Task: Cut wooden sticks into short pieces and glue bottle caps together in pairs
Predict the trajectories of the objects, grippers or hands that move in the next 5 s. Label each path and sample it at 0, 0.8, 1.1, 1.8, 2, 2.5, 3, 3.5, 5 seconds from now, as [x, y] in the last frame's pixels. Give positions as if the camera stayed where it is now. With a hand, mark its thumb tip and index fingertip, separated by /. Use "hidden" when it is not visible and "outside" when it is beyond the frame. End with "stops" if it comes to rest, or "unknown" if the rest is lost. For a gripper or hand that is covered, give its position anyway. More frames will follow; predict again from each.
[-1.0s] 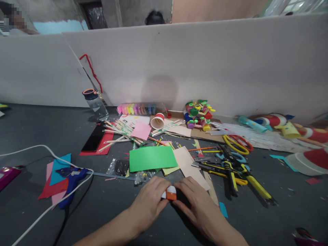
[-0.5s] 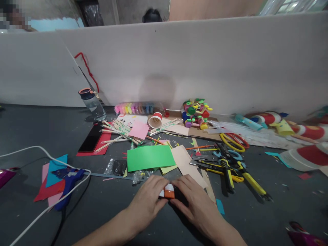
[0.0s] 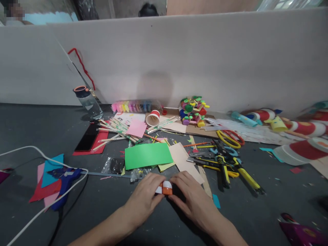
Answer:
orange and white bottle caps: [165, 189] [164, 188] [164, 188] [164, 189] [165, 188] [154, 123] hidden hidden [160, 110]
left hand: [163, 194]/[167, 182] [163, 193]/[166, 182] [162, 195]/[166, 181] [164, 196]/[167, 182] [165, 194]/[169, 183] [156, 125]/[154, 120] unknown
right hand: [170, 192]/[168, 186] [169, 192]/[167, 185] [169, 193]/[166, 186] [165, 195]/[164, 185] [169, 189]/[168, 180] [178, 180]/[175, 177] [178, 180]/[175, 179] [177, 182]/[174, 180] [178, 183]/[175, 182]

